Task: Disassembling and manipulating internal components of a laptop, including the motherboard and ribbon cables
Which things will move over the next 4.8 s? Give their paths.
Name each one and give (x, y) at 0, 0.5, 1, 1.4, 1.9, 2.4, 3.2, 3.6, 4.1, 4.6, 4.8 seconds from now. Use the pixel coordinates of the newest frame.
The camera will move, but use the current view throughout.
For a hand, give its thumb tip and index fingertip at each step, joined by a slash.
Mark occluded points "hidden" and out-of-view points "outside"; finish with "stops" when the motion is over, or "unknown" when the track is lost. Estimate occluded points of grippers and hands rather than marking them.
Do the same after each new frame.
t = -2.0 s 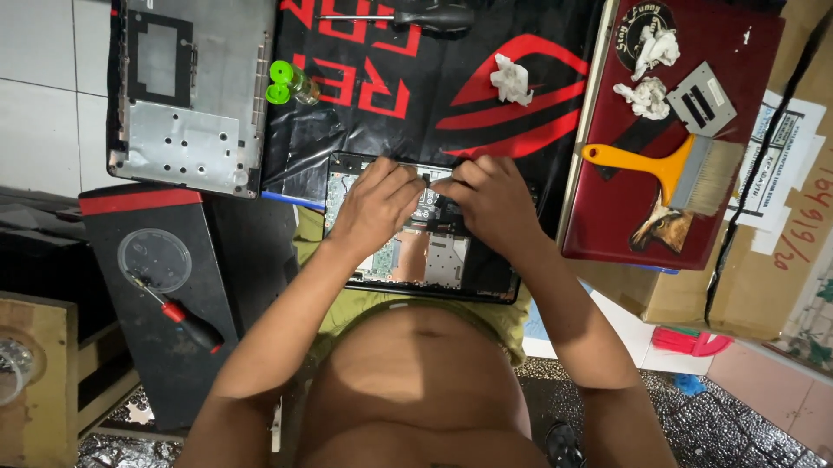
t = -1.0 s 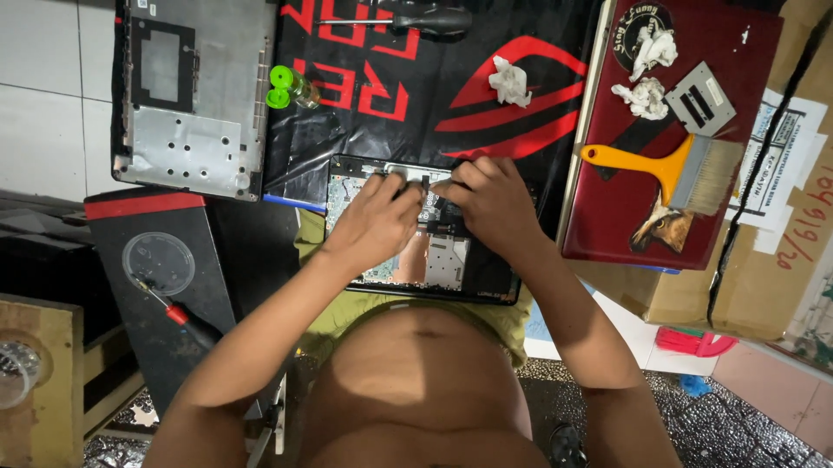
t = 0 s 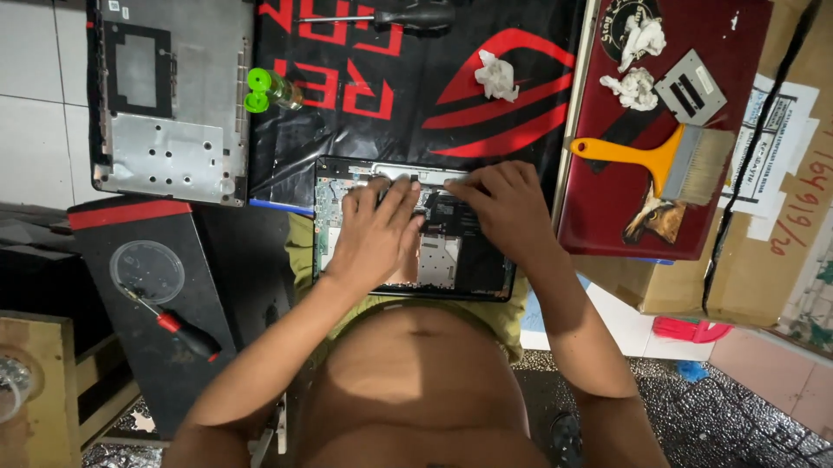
left hand: (424, 221)/(416, 194) (422, 218)/(427, 186) (425, 218)/(429, 188) (428, 218)/(435, 188) (439, 219)/(441, 191) (443, 219)/(445, 188) (420, 198)/(422, 182) (413, 201)/(428, 188) stops
right hand: (465, 189)/(448, 187) (462, 188)/(452, 192) (472, 187)/(457, 180) (471, 188)/(466, 184) (477, 189)/(473, 183) (495, 205)/(491, 188) (463, 188)/(460, 181) (459, 177)/(460, 172) (465, 178)/(464, 177) (486, 184)/(482, 182) (488, 181)/(484, 179)

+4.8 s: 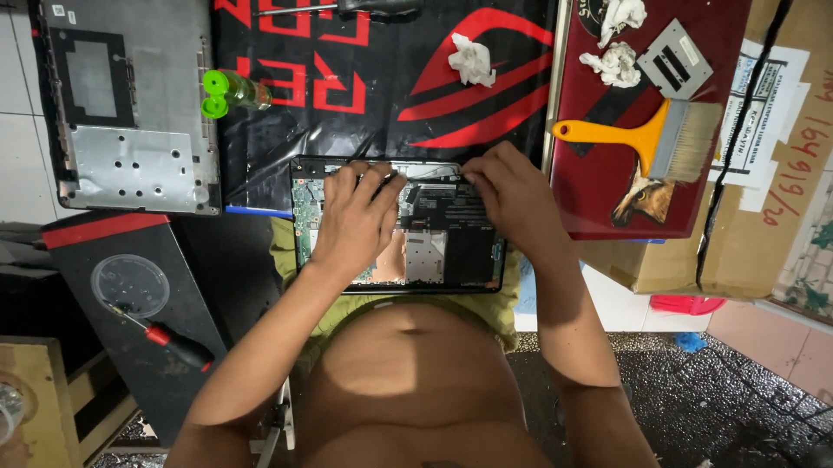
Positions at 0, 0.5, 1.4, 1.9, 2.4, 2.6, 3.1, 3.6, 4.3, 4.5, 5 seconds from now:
left hand: (390, 198)/(403, 182) (375, 197)/(386, 174) (382, 212)/(388, 199) (397, 199)/(393, 189) (367, 199)/(369, 187) (354, 200)/(361, 174) (353, 199)/(361, 179) (347, 183)/(358, 178) (359, 197)/(371, 186) (359, 195)/(371, 187) (356, 187)/(368, 173)
right hand: (469, 172)/(464, 170) (477, 178)/(475, 175) (479, 182)/(478, 180) (480, 181)/(477, 180) (479, 181)/(478, 181) (478, 179)/(476, 180) (480, 181)/(478, 181) stops

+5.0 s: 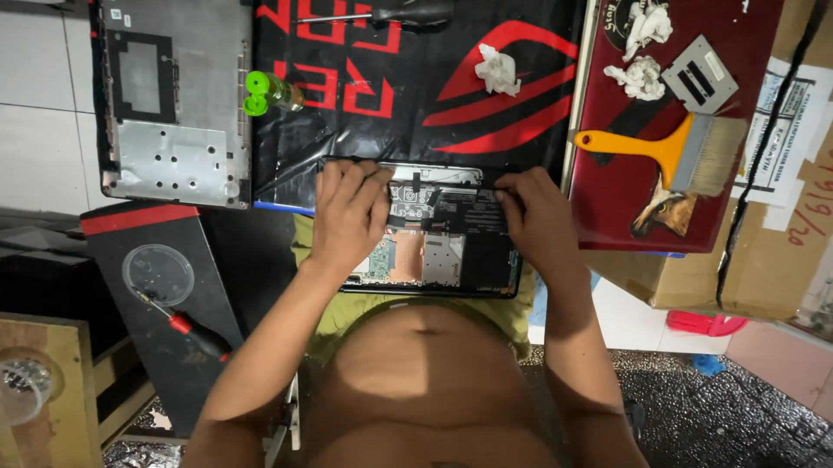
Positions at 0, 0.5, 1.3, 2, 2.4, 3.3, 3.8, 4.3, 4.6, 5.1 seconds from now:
open laptop with exposed motherboard: (418, 227) (418, 227) (418, 227) (418, 227) (418, 227) (419, 234) (426, 165) (433, 165) stops
left hand: (380, 187)/(393, 175) (430, 208)/(445, 186) (457, 209)/(467, 184) (468, 204)/(474, 189) (467, 204)/(475, 190) (350, 238)/(318, 223) (361, 131)/(331, 90) (415, 149)/(399, 110) (493, 161)/(505, 153) (493, 157)/(503, 159)
right hand: (501, 192)/(498, 185) (512, 192)/(511, 189) (517, 189)/(512, 187) (523, 188)/(505, 184) (528, 189)/(508, 188) (522, 195)/(512, 191) (535, 187)/(521, 166) stops

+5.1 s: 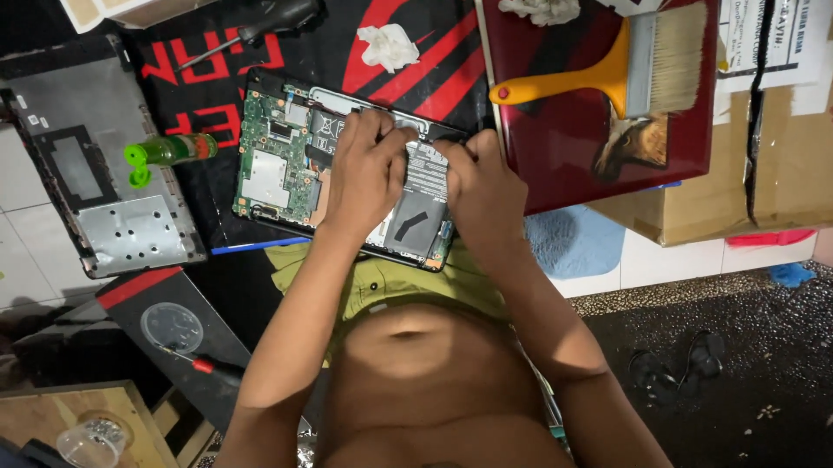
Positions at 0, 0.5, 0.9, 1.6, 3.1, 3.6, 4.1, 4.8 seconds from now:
left hand: (399, 145)/(414, 142) (404, 146)/(415, 140) (409, 143)/(414, 139) (420, 151)/(422, 145) (456, 153)/(446, 151) (456, 147)/(448, 146) (422, 157)/(428, 153) (403, 149)/(412, 144)
right hand: (460, 157)/(438, 147) (457, 155)/(439, 145) (459, 153)/(444, 146) (474, 171)/(479, 158) (472, 167)/(469, 163) (475, 187)/(470, 168) (478, 185)/(464, 152) (460, 179)/(469, 156)

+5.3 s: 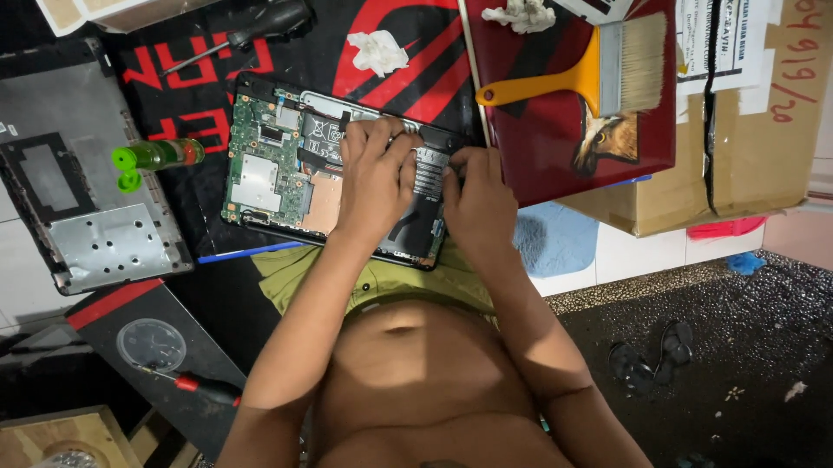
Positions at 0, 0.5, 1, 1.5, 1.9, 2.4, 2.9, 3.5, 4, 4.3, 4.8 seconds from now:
left hand: (411, 154)/(418, 153) (411, 169)/(423, 153) (418, 170)/(437, 155) (420, 170)/(444, 156) (419, 172)/(447, 159) (429, 163)/(456, 161) (437, 160)/(445, 161) (437, 141)/(441, 161) (451, 143)/(456, 137) (445, 141)/(457, 136) (438, 139)/(457, 136)
right hand: (451, 167)/(457, 158) (461, 184)/(464, 167) (456, 193)/(455, 168) (455, 192)/(456, 165) (460, 193)/(459, 165) (450, 211)/(452, 184) (442, 216)/(450, 188) (448, 210)/(460, 186) (438, 207)/(450, 193) (438, 210)/(458, 171) (448, 203)/(455, 166)

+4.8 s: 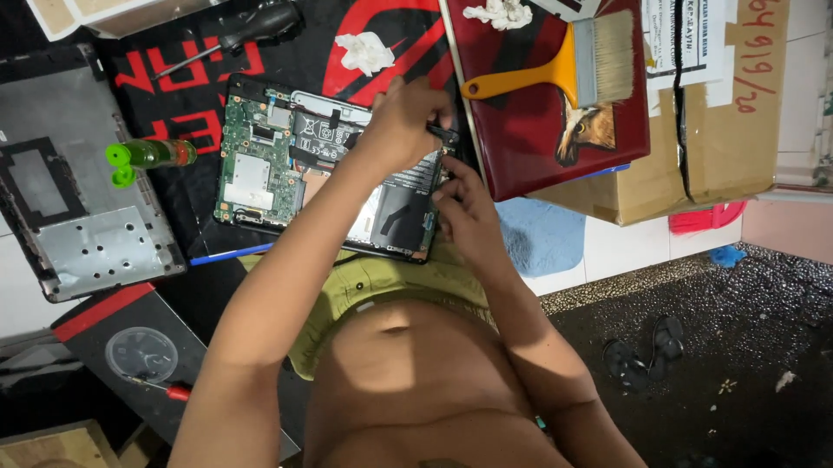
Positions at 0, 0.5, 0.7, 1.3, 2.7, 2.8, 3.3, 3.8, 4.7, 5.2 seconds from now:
left hand: (426, 135)/(444, 131) (431, 212)/(422, 172) (430, 214)/(422, 206) (418, 240)/(411, 232) (427, 241)/(416, 237) (430, 246)/(418, 236) (429, 246)/(419, 221) stops
right hand: (438, 196)/(443, 160) (449, 191)/(448, 159) (450, 185)/(447, 155) (452, 184)/(445, 158) (444, 220)/(439, 188) (446, 220)/(441, 187) (451, 198)/(449, 159) (456, 198)/(444, 157) (448, 207)/(444, 159) (456, 200)/(447, 159)

